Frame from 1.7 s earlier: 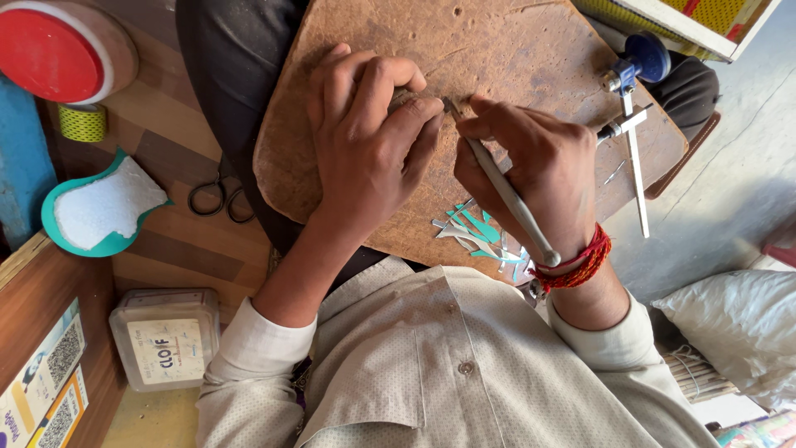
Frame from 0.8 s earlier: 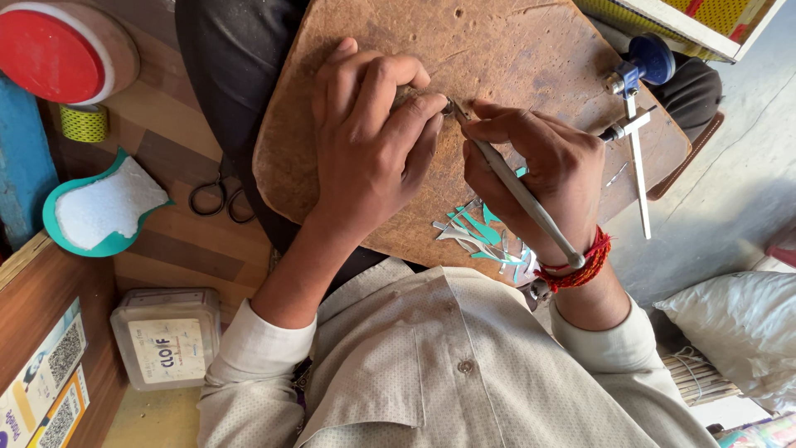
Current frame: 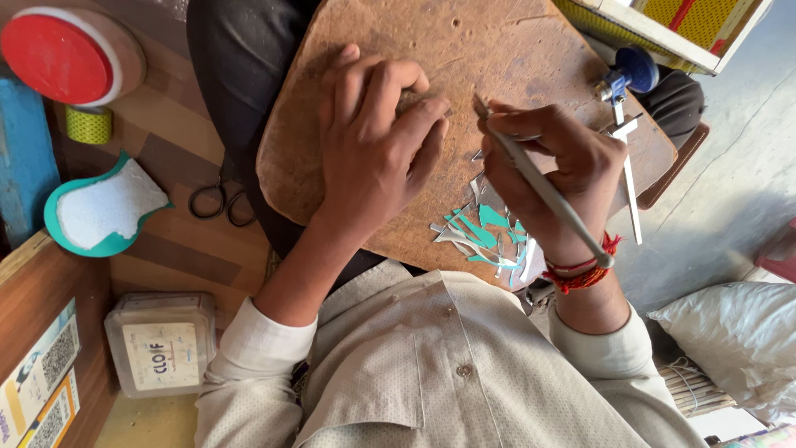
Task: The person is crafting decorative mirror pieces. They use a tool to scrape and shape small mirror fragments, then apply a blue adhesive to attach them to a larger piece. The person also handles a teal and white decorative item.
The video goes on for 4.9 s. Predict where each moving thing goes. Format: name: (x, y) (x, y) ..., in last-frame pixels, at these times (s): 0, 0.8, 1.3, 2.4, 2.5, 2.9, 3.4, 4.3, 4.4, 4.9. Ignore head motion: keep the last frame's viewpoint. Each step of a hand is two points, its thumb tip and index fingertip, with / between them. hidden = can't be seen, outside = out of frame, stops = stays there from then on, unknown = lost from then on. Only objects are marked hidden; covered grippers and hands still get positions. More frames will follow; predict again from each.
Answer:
grey-handled glass cutter: (545, 187) (515, 185) (512, 188) (532, 222) (554, 236) (572, 283) (558, 286) (584, 265) (582, 268) (549, 267)
small mirror fragment: (417, 101) (421, 102) (422, 100) (474, 171) (489, 194) (519, 245) (522, 244) (534, 231) (537, 231) (534, 217)
left hand: (437, 120)/(441, 102) (431, 115)/(437, 104) (437, 113)/(437, 103) (461, 164)/(470, 156) (477, 190)/(480, 182) (515, 243)/(504, 238) (516, 243)/(501, 246) (527, 238)/(515, 233) (530, 237)/(523, 228) (526, 222)/(532, 212)
right hand: (485, 139)/(493, 125) (468, 145)/(476, 128) (468, 146)/(475, 128) (481, 175)/(505, 167) (489, 193)/(514, 192) (516, 251)/(542, 254) (531, 261)/(550, 262) (547, 242)/(560, 243) (546, 241)/(558, 243) (532, 242)/(542, 232)

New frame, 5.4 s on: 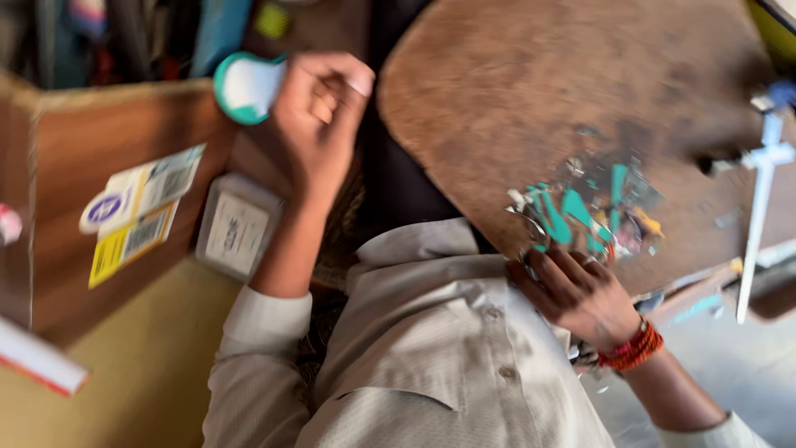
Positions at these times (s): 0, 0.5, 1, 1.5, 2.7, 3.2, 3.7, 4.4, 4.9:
grey-handled glass cutter: hidden hidden hidden hidden hidden hidden hidden (701, 243) (673, 211)
small mirror fragment: hidden hidden hidden hidden hidden hidden hidden (594, 110) (607, 177)
left hand: (367, 80)/(359, 75) (322, 110)/(319, 109) (381, 123)/(375, 117) (538, 168)/(550, 143) unknown
right hand: (540, 280)/(514, 260) (544, 268)/(514, 246) (560, 206)/(531, 188) (532, 148)/(516, 120) (527, 118)/(538, 106) (544, 88)/(546, 66) (570, 88)/(571, 75) (663, 242)/(659, 224) (613, 211)/(665, 197)

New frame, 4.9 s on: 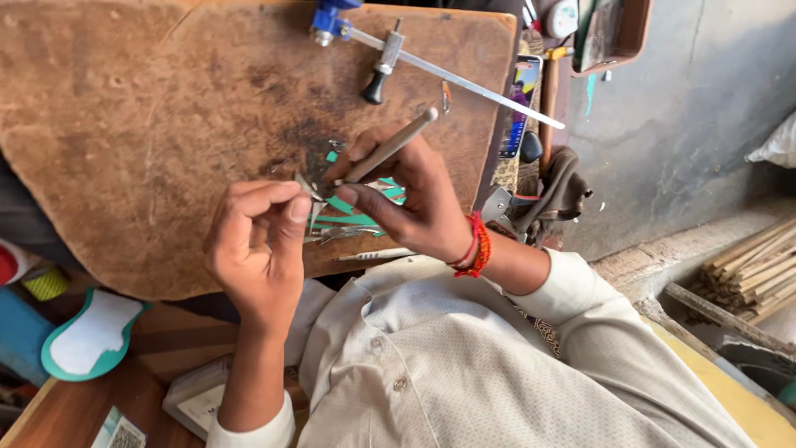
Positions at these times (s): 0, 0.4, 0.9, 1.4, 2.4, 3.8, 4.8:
grey-handled glass cutter: (383, 152) (386, 158) (405, 149) (391, 167) (391, 161) (395, 150) (391, 161)
small mirror fragment: (307, 188) (322, 180) (330, 180) (317, 182) stops
left hand: (304, 195)/(293, 186) (316, 192)/(305, 185) (322, 193)/(319, 180) (306, 188)/(308, 184) (310, 185)/(309, 175) (300, 185)/(309, 164) (302, 191)/(309, 175)
right hand: (351, 194)/(361, 154) (348, 184)/(355, 155) (347, 185)/(364, 150) (335, 185)/(358, 163) (334, 179)/(345, 159) (342, 183)/(353, 154) (336, 183)/(344, 165)

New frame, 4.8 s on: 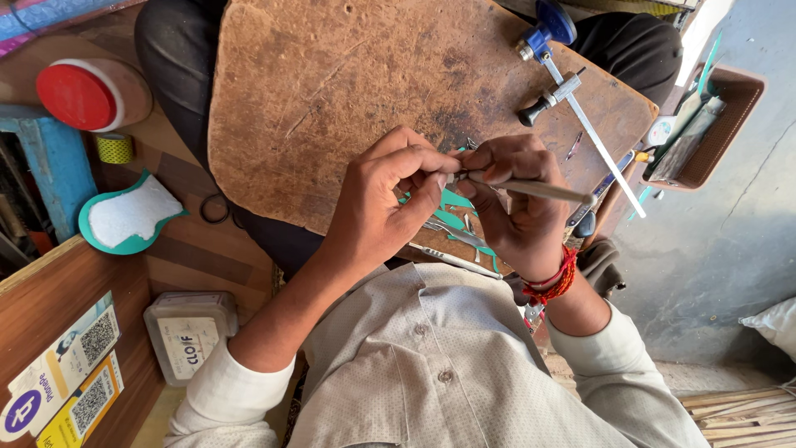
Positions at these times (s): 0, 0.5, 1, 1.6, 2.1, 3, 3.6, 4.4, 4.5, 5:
grey-handled glass cutter: (527, 187) (518, 195) (529, 166) (524, 181) (527, 177) (534, 178) (525, 186) (524, 184) (517, 195) (532, 169)
left hand: (440, 178)/(453, 168) (441, 181)/(451, 170) (436, 156)/(447, 152) (443, 165)/(446, 160) (444, 168)/(446, 163) (446, 171)/(454, 159) (441, 172)/(449, 165) (440, 178)/(446, 174) (442, 178)/(447, 174) (445, 164)/(460, 156)
right hand: (460, 184)/(490, 172) (462, 185)/(488, 178) (469, 180)/(503, 159) (460, 183)/(493, 166) (459, 184)/(493, 163) (465, 180)/(500, 166) (460, 178)/(494, 172) (459, 186)/(489, 174) (465, 185)/(487, 182) (470, 184)/(503, 163)

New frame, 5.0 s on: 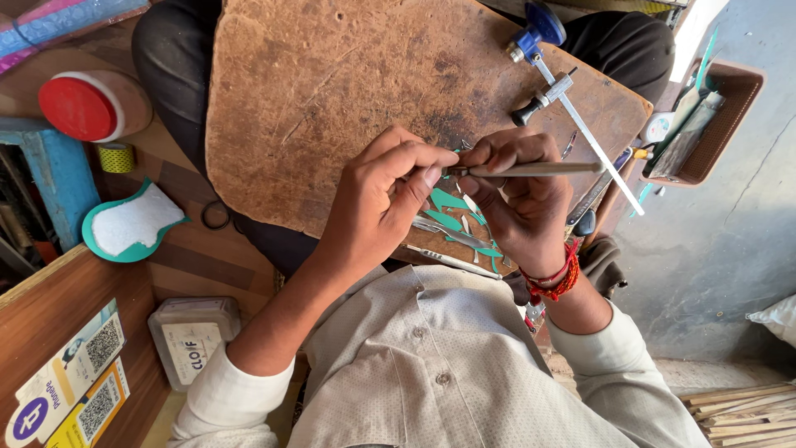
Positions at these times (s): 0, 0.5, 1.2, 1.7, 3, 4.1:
grey-handled glass cutter: (525, 169) (518, 203) (511, 184) (518, 196) (529, 192) (515, 261)
circle cutter with blue suction cup: (557, 88) (557, 88) (557, 88) (557, 88) (557, 88) (481, 213)
slim white pen-like tool: (453, 263) (453, 263) (453, 263) (453, 263) (453, 263) (460, 294)
left hand: (437, 167)/(452, 158) (440, 172)/(446, 166) (440, 172)/(444, 166) (429, 162)/(444, 152) outside (427, 285)/(430, 268)
right hand: (464, 185)/(495, 164) (456, 180)/(481, 179) (457, 185)/(488, 179) (472, 169)/(485, 167) (488, 197)/(498, 166) (504, 262)/(510, 238)

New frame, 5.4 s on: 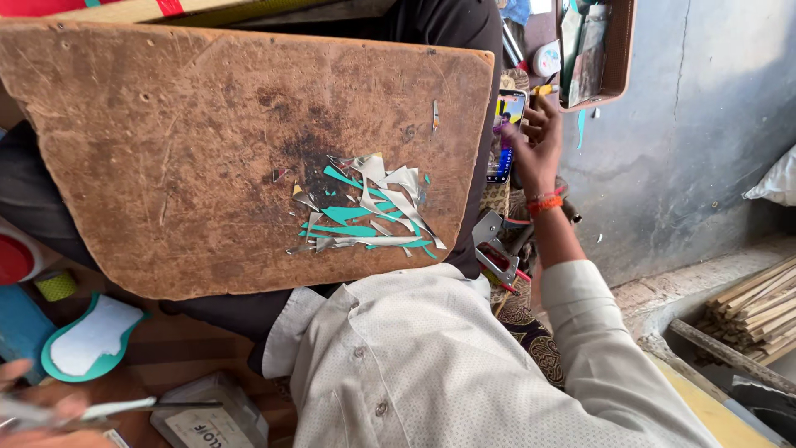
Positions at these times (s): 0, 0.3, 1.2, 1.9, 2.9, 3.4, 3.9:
wooden work board: (255, 156) (255, 156) (264, 161) (276, 139) hidden hidden hidden
circle cutter with blue suction cup: (31, 413) (194, 330) hidden hidden hidden hidden hidden
left hand: (23, 378)/outside (219, 307)/(167, 309) (78, 283)/(82, 270) (84, 277)/(79, 226) unknown
right hand: (494, 108)/(538, 71) (531, 87)/(564, 68) (514, 150)/(504, 139) (561, 116)/(495, 95) (432, 115)/(430, 110) (429, 126)/(434, 119) (453, 96)/(442, 85)

